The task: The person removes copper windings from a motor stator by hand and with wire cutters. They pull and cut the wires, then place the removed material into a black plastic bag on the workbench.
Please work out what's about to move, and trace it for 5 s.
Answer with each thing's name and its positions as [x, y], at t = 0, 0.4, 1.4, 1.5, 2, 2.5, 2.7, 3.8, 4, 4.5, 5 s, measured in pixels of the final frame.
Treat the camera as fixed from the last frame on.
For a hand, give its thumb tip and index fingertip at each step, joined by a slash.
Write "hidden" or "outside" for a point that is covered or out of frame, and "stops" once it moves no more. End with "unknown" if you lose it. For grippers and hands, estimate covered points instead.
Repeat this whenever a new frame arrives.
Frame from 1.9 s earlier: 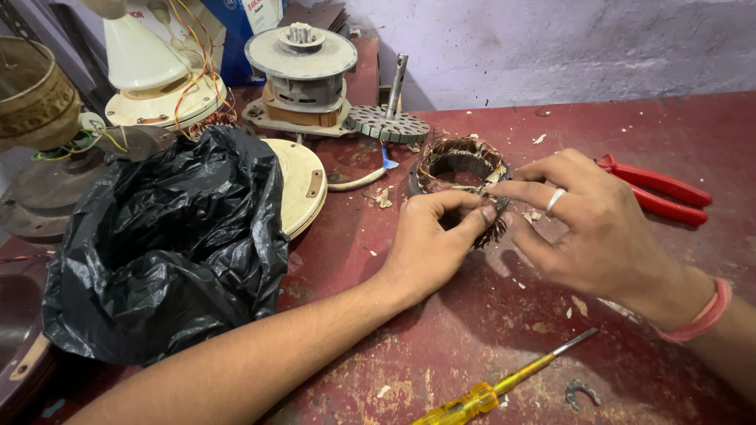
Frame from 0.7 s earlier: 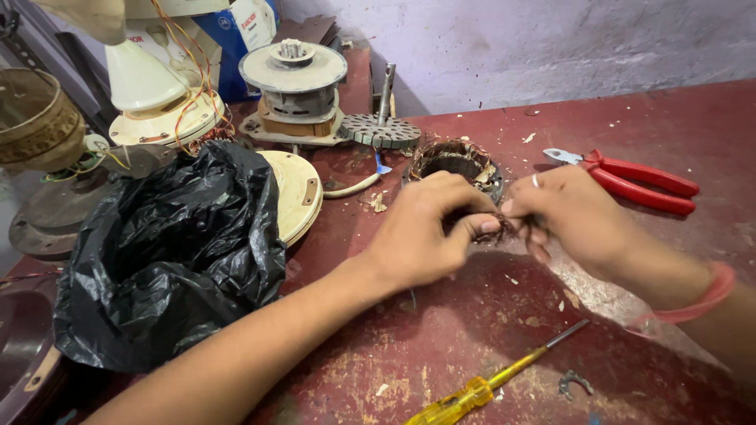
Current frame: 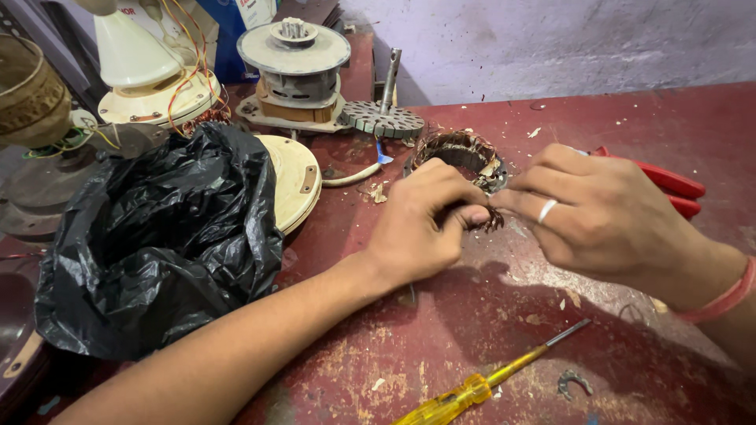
motor stator ring with copper windings: [456, 169] [455, 170] [459, 176] [458, 171] [459, 176] [457, 173] [457, 172] [458, 176] [457, 176] [460, 188] [453, 177]
black plastic bag: [163, 242] [163, 242] [163, 242] [163, 242] [163, 242] [163, 242] [163, 242] [163, 242] [163, 242] [163, 242] [191, 246]
bundle of copper wire: [490, 218] [500, 225] [475, 191] [480, 196] [480, 194] [482, 218] [483, 207] [468, 187] [470, 190] [498, 176] [492, 181]
left hand: [476, 212]/[481, 205] [471, 242]/[497, 217] [460, 198]/[459, 194] [464, 204]/[465, 201] [454, 207]/[460, 198] [468, 216]/[469, 210] [465, 211]/[465, 204] [427, 159]/[460, 176] [429, 158]/[460, 169] [469, 139]/[475, 154] [180, 189]/[156, 161]
right hand: [528, 214]/[499, 198] [513, 206]/[513, 214] [514, 207]/[503, 184] [507, 211]/[494, 192] [515, 211]/[511, 195] [512, 213]/[511, 224] [510, 205]/[511, 195] [472, 233]/[480, 159] [476, 221]/[486, 164] [496, 206]/[498, 152] [483, 214]/[494, 152]

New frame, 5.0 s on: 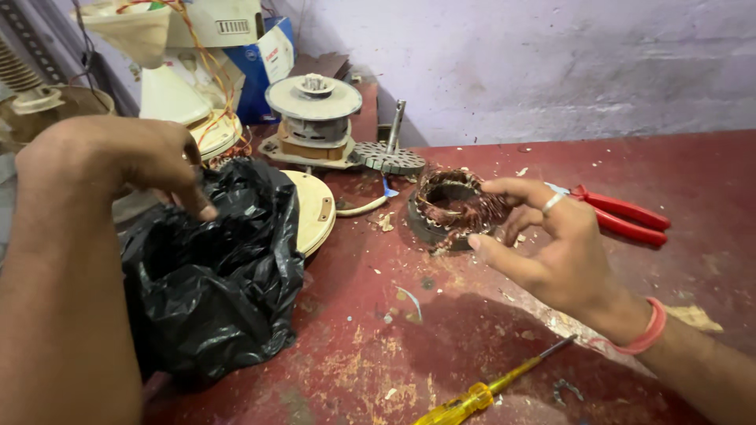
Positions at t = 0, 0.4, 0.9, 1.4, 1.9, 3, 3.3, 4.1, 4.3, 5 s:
motor stator ring with copper windings: [449, 210] [449, 210] [449, 210] [449, 210] [449, 210] [449, 210] [449, 210] [455, 214] [466, 213] [464, 211]
black plastic bag: [210, 269] [216, 268] [222, 281] [211, 258] [191, 241] [197, 247] [184, 236] [177, 223] stops
red-handled wire cutters: [614, 215] [614, 215] [614, 215] [614, 215] [614, 215] [614, 215] [592, 201] [585, 201] [597, 203] [580, 212]
bundle of copper wire: [487, 213] [382, 145] [248, 168] [253, 167] hidden hidden hidden hidden hidden hidden
left hand: [202, 217]/[180, 192] [194, 216]/[176, 197] [208, 213]/[216, 182] [163, 146]/[175, 97] [105, 57]/[109, 16] [176, 54]/[115, 19] [222, 76]/[199, 77] [430, 231]/[434, 223] [462, 232]/[456, 225] [442, 242]/[440, 203]
right hand: [480, 242]/[487, 188] [368, 186]/[365, 130] [242, 196]/[243, 152] [250, 200]/[240, 143] [217, 277]/[186, 222] [546, 283]/[510, 264] [578, 221]/[576, 206] [601, 217]/[622, 221] [620, 191]/[588, 216] [612, 255]/[551, 212]

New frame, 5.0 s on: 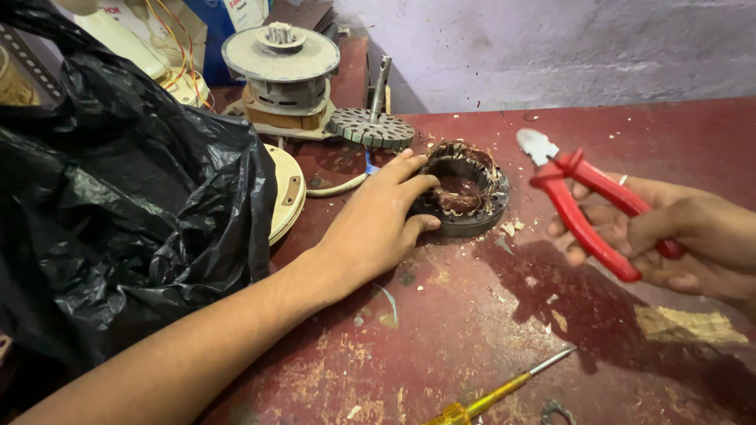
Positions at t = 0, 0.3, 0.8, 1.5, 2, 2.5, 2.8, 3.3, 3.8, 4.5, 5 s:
motor stator ring with copper windings: [458, 190] [458, 190] [458, 190] [460, 201] [452, 225] [447, 229] [450, 228] [458, 229] [458, 231] [454, 224] [452, 220]
red-handled wire cutters: [593, 203] [574, 220] [570, 214] [581, 285] [644, 161] [581, 254] [545, 256] [552, 276] [558, 270] [538, 264] [537, 295]
left hand: [432, 224]/[431, 181] [432, 224]/[431, 184] [432, 224]/[434, 184] [425, 236]/[432, 197] [433, 267]/[431, 226] [445, 257]/[429, 234] [445, 262]/[433, 233] [447, 265]/[441, 234] [447, 265]/[440, 235] [427, 254]/[423, 230] [429, 246]/[424, 236]
right hand: [622, 244]/[556, 192] [644, 244]/[590, 222] [630, 244]/[584, 214] [628, 332]/[554, 310] [625, 328]/[573, 266] [589, 380]/[506, 313] [564, 376]/[497, 312] [570, 376]/[515, 326] [594, 395]/[526, 336] [566, 381]/[504, 330] [553, 401]/[502, 345]

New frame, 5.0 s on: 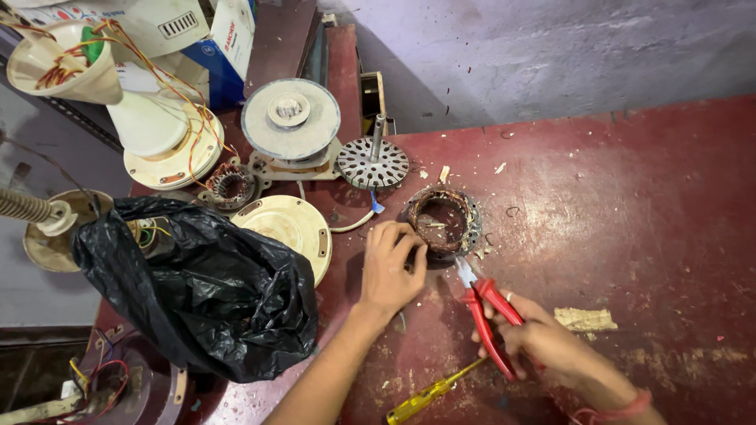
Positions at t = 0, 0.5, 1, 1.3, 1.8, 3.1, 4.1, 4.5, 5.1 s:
red-handled wire cutters: [490, 309] [516, 258] [525, 223] [522, 243] [560, 246] [510, 217] [509, 222] [507, 232] [491, 236]
left hand: [423, 248]/[420, 242] [455, 245]/[453, 235] [449, 192]/[446, 177] [442, 195]/[457, 183] [454, 199]/[458, 182] [442, 173]/[443, 174] [443, 177]/[447, 175] [442, 178]/[445, 173] [450, 177]/[453, 175]
right hand: [508, 344]/[479, 304] [528, 301]/[514, 258] [546, 238]/[528, 203] [542, 260]/[531, 225] [552, 265]/[541, 248] [516, 248]/[504, 194] [516, 241]/[493, 200] [510, 246]/[496, 210] [513, 281]/[506, 212]

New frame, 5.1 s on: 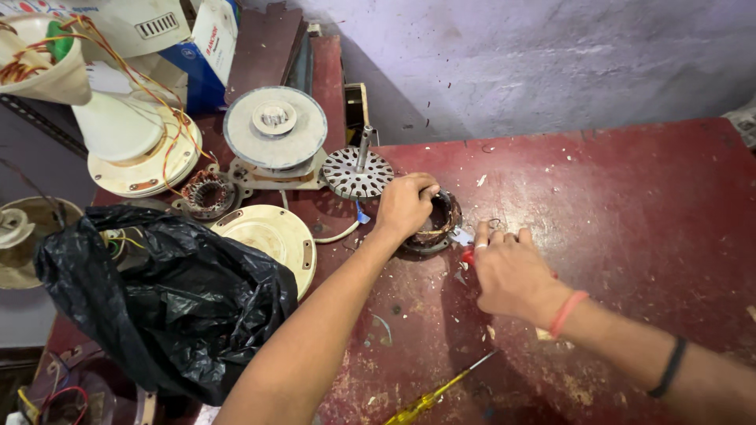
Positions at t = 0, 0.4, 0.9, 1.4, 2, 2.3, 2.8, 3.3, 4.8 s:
red-handled wire cutters: [472, 247] [484, 253] [482, 266] [481, 251] [480, 260] [485, 258] [477, 271] [484, 257] [484, 244]
right hand: [493, 291]/[487, 223] [502, 288]/[477, 223] [495, 299]/[474, 239] [503, 288]/[473, 227] [496, 289]/[471, 231] [502, 297]/[475, 230] [489, 305]/[470, 242] [508, 295]/[493, 223] [499, 273]/[511, 246]

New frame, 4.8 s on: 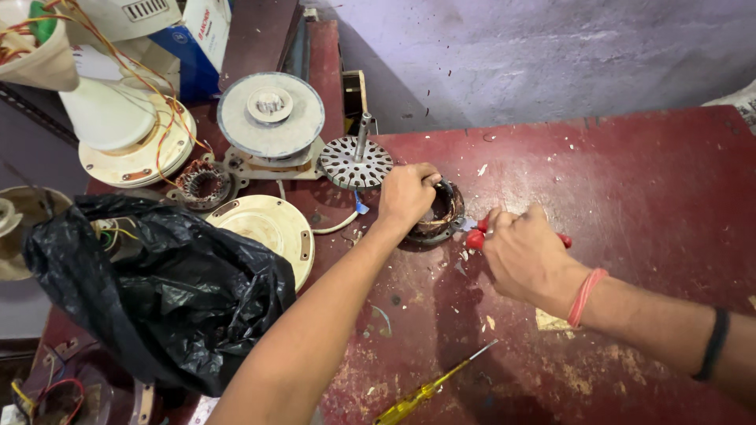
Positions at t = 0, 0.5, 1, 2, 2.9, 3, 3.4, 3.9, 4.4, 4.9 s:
red-handled wire cutters: [484, 234] [488, 253] [494, 231] [488, 245] [486, 250] [487, 248] [491, 234] [485, 251] [490, 236] [488, 251]
right hand: [500, 263]/[512, 236] [504, 290]/[498, 229] [515, 267]/[500, 204] [503, 274]/[495, 220] [493, 278]/[493, 228] [498, 276]/[495, 224] [506, 270]/[500, 207] [493, 272]/[493, 228] [507, 268]/[501, 216] [495, 271]/[496, 232]

